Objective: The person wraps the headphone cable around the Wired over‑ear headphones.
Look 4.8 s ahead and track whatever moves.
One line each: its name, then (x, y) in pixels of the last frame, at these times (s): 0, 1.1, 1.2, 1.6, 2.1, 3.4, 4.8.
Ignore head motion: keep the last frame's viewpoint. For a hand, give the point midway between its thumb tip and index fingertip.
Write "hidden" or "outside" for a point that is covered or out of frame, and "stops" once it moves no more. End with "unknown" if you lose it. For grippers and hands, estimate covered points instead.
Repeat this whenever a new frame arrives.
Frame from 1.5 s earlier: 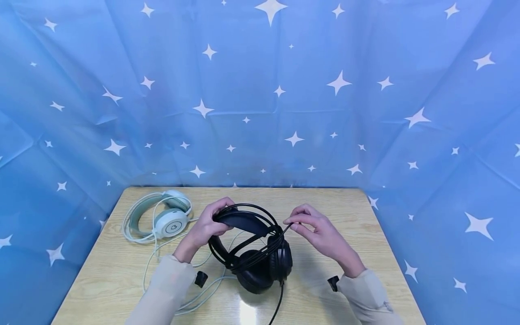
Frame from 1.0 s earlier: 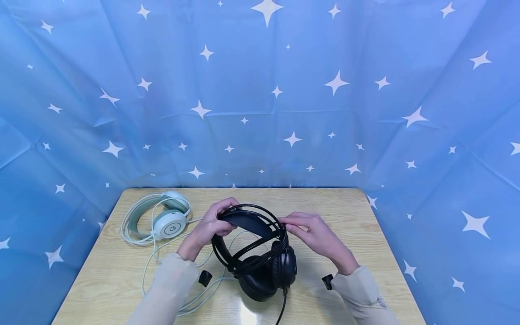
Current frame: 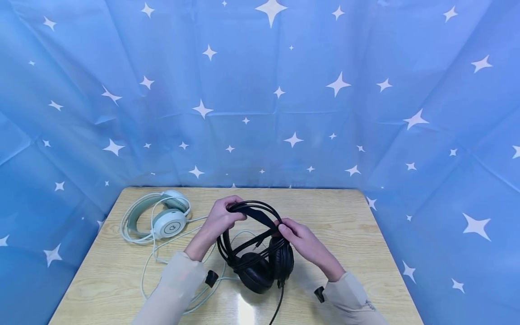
black wired headphones: (257, 247) (265, 252) (266, 249) (270, 246) (293, 237) (325, 222) (325, 222)
left hand: (253, 213) (259, 208) (257, 206) (246, 205) (223, 217) (210, 229) (175, 216)
right hand: (284, 226) (292, 229) (293, 228) (299, 226) (322, 222) (352, 213) (368, 224)

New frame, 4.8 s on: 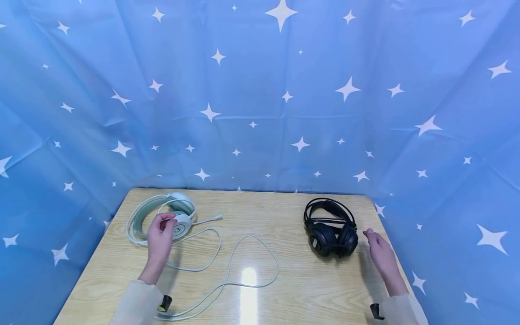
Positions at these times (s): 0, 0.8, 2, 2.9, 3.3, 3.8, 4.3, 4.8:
mint green wired headphones: (162, 218) (164, 219) (163, 223) (182, 208) (207, 213) (230, 222) (243, 226) (253, 236)
left hand: (179, 218) (139, 220) (146, 235) (161, 195) (193, 193) (226, 202) (240, 205) (248, 209)
right hand: (375, 231) (384, 238) (383, 246) (343, 252) (327, 246) (303, 239) (274, 214) (274, 216)

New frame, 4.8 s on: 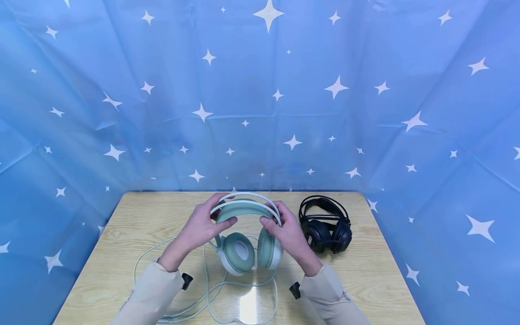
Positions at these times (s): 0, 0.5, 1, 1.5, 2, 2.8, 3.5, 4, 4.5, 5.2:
mint green wired headphones: (247, 234) (250, 242) (253, 241) (252, 241) (235, 215) (221, 195) (218, 198) (229, 216) (230, 235) (231, 252)
left hand: (242, 208) (247, 215) (245, 218) (243, 217) (215, 199) (191, 188) (197, 191) (212, 200) (219, 218) (210, 224)
right hand: (268, 213) (267, 216) (269, 217) (267, 220) (290, 226) (275, 249) (280, 255) (275, 241) (275, 238) (279, 229)

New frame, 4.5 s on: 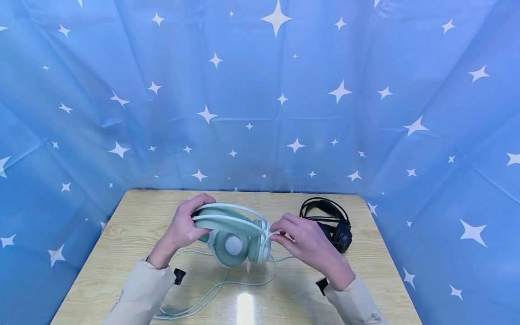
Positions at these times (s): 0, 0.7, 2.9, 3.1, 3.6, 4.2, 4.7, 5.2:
mint green wired headphones: (234, 234) (235, 250) (253, 212) (256, 209) (252, 204) (241, 199) (236, 203) (233, 209)
left hand: (223, 217) (215, 223) (212, 203) (216, 202) (218, 200) (219, 201) (216, 202) (217, 205)
right hand: (277, 238) (281, 229) (258, 248) (252, 249) (249, 254) (260, 253) (290, 238) (304, 221)

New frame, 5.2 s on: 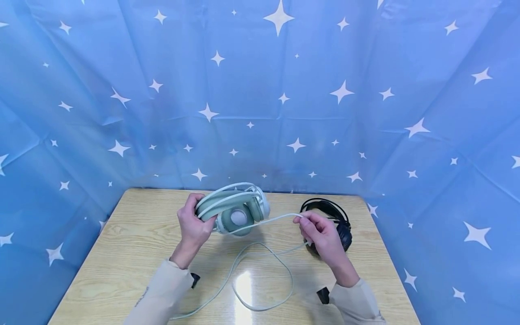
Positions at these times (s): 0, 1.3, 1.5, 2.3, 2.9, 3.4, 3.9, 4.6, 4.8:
mint green wired headphones: (234, 209) (233, 232) (229, 229) (238, 249) (250, 240) (255, 217) (256, 208) (254, 200) (250, 198)
left hand: (218, 205) (217, 209) (213, 208) (217, 219) (216, 209) (219, 202) (220, 199) stops
right hand: (305, 222) (298, 209) (298, 212) (279, 221) unknown

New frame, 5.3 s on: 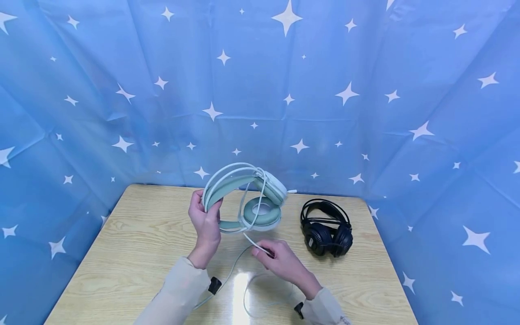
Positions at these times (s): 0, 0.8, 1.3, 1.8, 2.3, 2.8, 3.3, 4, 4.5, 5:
mint green wired headphones: (246, 198) (247, 204) (244, 207) (243, 217) (247, 230) (246, 240) (248, 248) (257, 244) (258, 242) (267, 224)
left hand: (224, 197) (226, 203) (226, 206) (227, 210) (234, 213) (230, 216) (225, 218) (227, 213) (220, 213) (228, 211)
right hand: (260, 256) (279, 244) (292, 233) (297, 224) (297, 219) (297, 218) (287, 219) (277, 227) unknown

